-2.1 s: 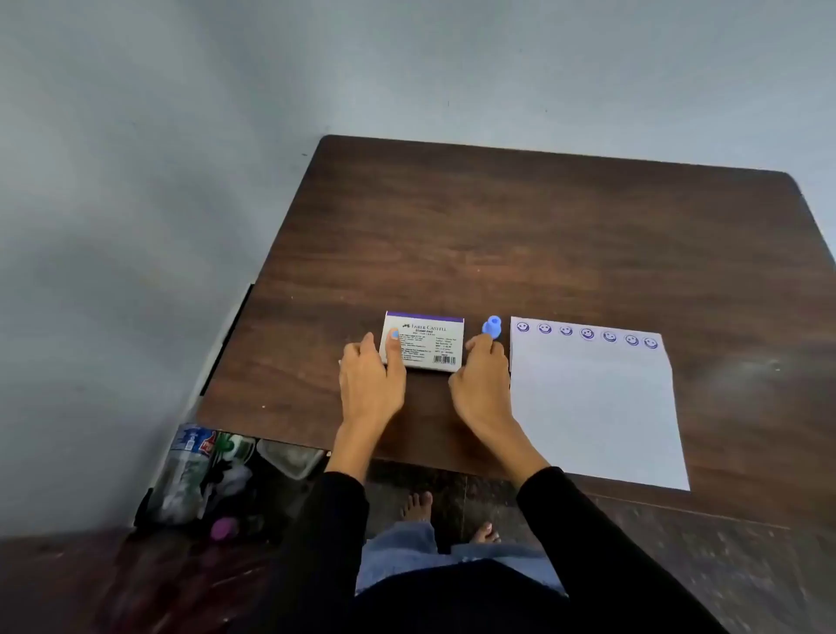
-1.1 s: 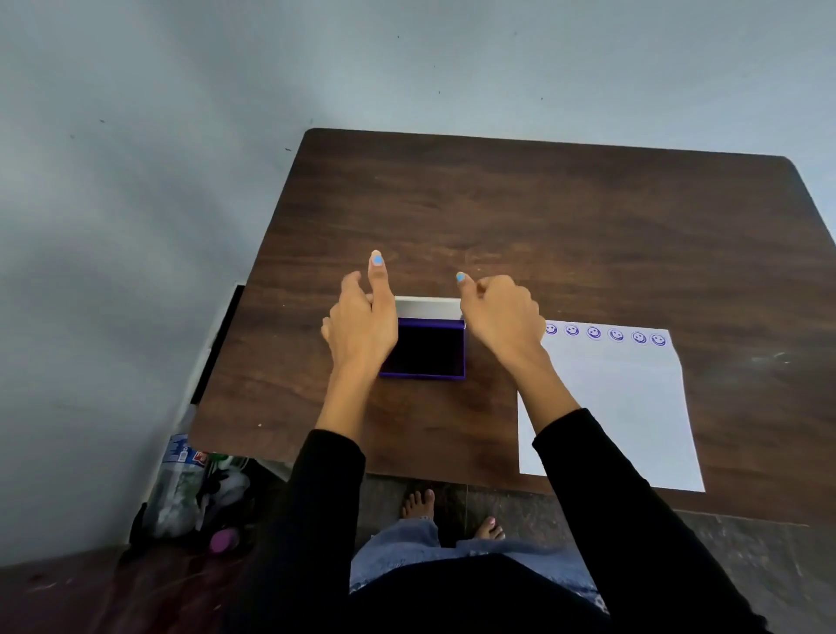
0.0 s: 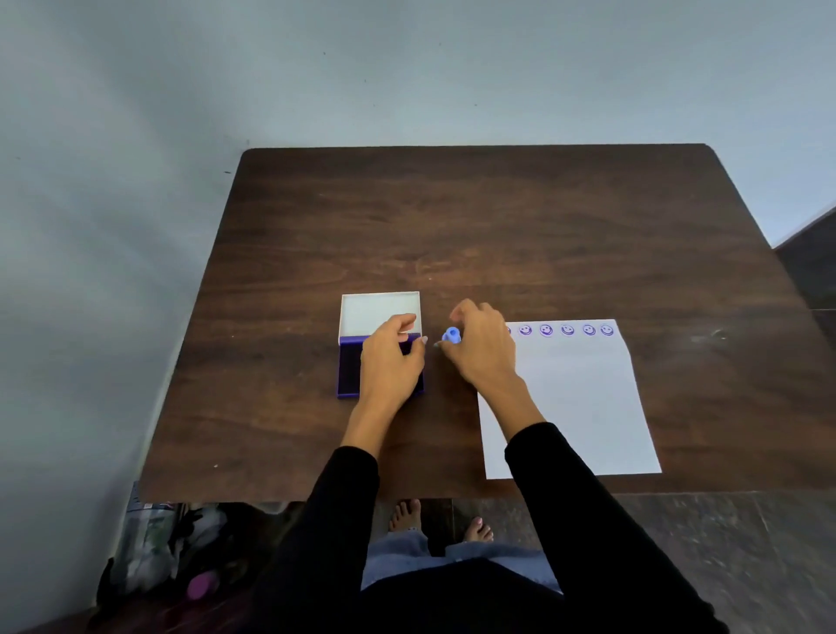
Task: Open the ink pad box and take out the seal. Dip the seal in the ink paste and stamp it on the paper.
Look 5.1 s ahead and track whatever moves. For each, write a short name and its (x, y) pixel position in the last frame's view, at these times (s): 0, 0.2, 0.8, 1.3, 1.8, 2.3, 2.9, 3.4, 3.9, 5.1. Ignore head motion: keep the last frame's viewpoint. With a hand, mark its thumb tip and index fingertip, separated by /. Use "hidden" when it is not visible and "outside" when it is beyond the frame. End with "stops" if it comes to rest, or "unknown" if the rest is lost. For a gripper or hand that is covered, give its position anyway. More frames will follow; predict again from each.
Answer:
small blue seal stamp: (452, 336) (450, 332) (450, 319) (453, 320) (460, 320) (499, 295) (477, 297) (453, 309) (415, 331) (375, 364)
round blue seal cap: (443, 342) (441, 342) (439, 326) (442, 328) (447, 328) (465, 352) (457, 366) stops
left hand: (422, 336)/(411, 315) (433, 339)/(421, 323) (443, 332)/(436, 319) (448, 332)/(440, 319) (450, 334)/(447, 322) (469, 359)/(459, 338) (430, 368)/(381, 332) (413, 393)/(325, 350) (410, 393)/(332, 353) (393, 390)/(336, 350)
right hand: (441, 340)/(454, 321) (445, 332)/(451, 328) (453, 318)/(451, 308) (450, 316)/(452, 314) (461, 328)/(455, 305) (505, 299)/(497, 285) (485, 290)/(474, 288) (456, 312)/(446, 310) (419, 324)/(416, 321) (373, 368)/(371, 345)

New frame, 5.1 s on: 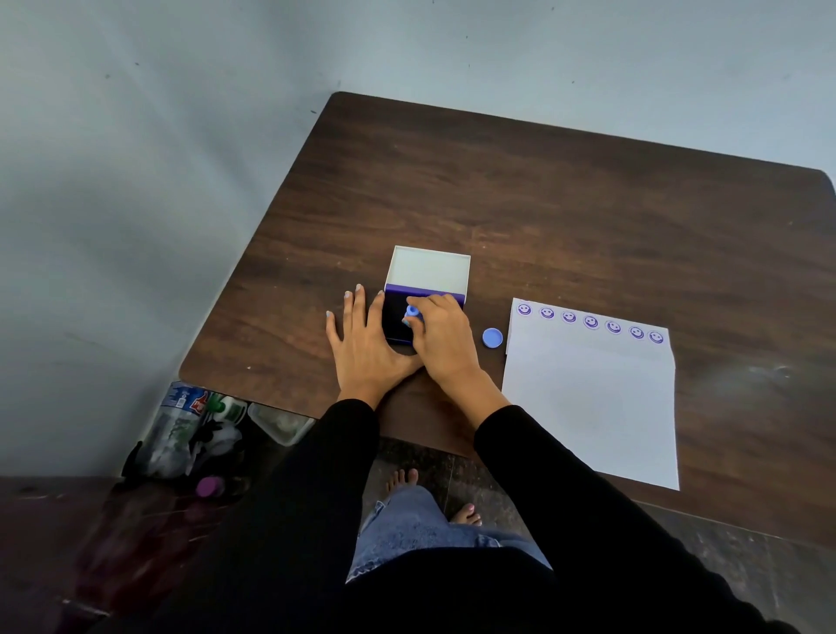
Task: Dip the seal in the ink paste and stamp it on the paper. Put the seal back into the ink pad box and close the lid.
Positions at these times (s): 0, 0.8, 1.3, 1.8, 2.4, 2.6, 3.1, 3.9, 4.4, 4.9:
small blue seal stamp: (413, 312) (566, 288) (574, 325) (562, 325) (528, 326) (527, 327) (527, 326) (583, 316) (630, 316) (620, 298)
left hand: (425, 342)/(379, 293) (503, 341)/(498, 312) (526, 342)/(514, 290) (524, 352)/(517, 298) (516, 344)/(516, 300) (515, 344)/(516, 300) (512, 343)/(516, 301) (522, 353)/(517, 300) (511, 346)/(497, 298) (488, 337)/(481, 324)
right hand: (410, 315)/(413, 294) (577, 283)/(581, 281) (586, 315)/(585, 316) (564, 318)/(577, 319) (523, 324)/(542, 315) (520, 325)/(540, 315) (519, 320)/(533, 318) (577, 302)/(586, 312) (632, 301)/(637, 309) (624, 287)/(628, 294)

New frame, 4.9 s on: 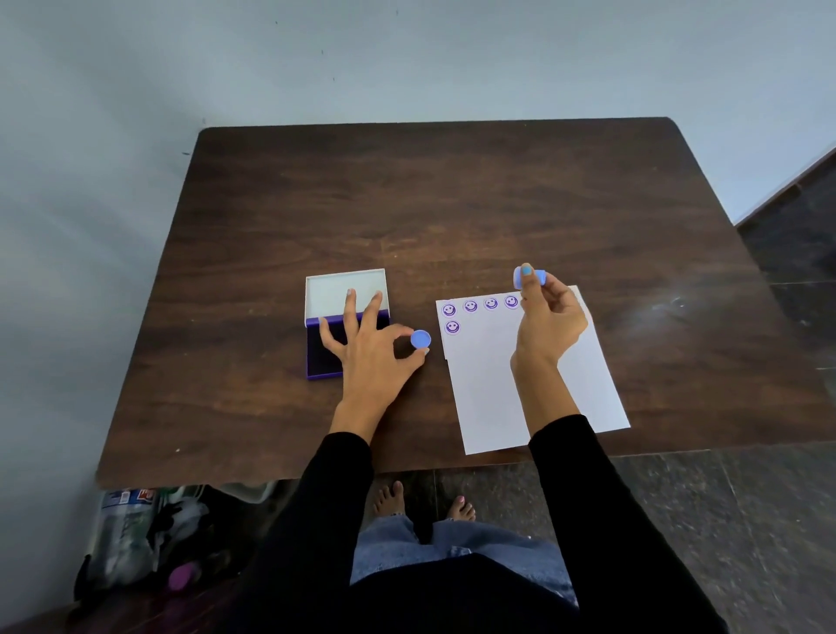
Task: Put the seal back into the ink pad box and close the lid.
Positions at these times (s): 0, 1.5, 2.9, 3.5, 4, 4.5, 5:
purple ink pad box with white lid: (345, 323) (345, 323) (345, 323) (345, 323) (342, 317) (337, 325) (342, 345)
small blue seal stamp: (529, 277) (393, 301) (413, 329) stops
round blue seal cap: (421, 339) (380, 306) (411, 336) stops
left hand: (421, 345)/(411, 334) (382, 319)/(367, 298) (311, 291)/(317, 294) (288, 253)/(298, 302) (278, 244)/(297, 278) (265, 242)/(283, 287) (294, 287)/(297, 330)
right hand: (527, 268)/(533, 273) (396, 301)/(389, 288) (427, 317)/(417, 291) (390, 293)/(388, 273) (375, 273)/(385, 247) (379, 268)/(370, 269) (394, 334)/(393, 336)

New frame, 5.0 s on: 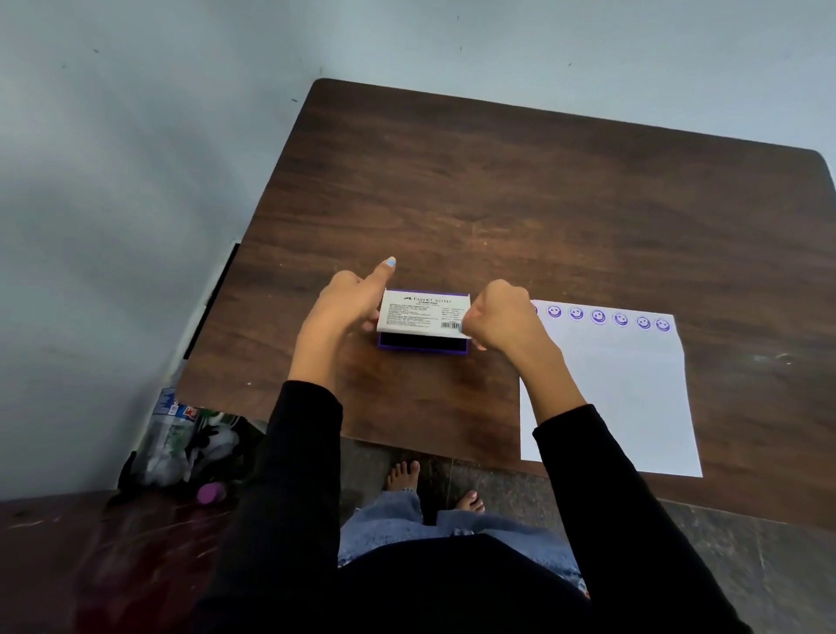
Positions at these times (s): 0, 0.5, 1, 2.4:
left hand: (390, 254)/(381, 297) (378, 283)/(376, 313) (378, 275)/(379, 309) (408, 263)/(407, 288)
right hand: (477, 323)/(474, 324) (471, 335)/(473, 336) (463, 335)/(460, 330) (532, 372)/(562, 302)

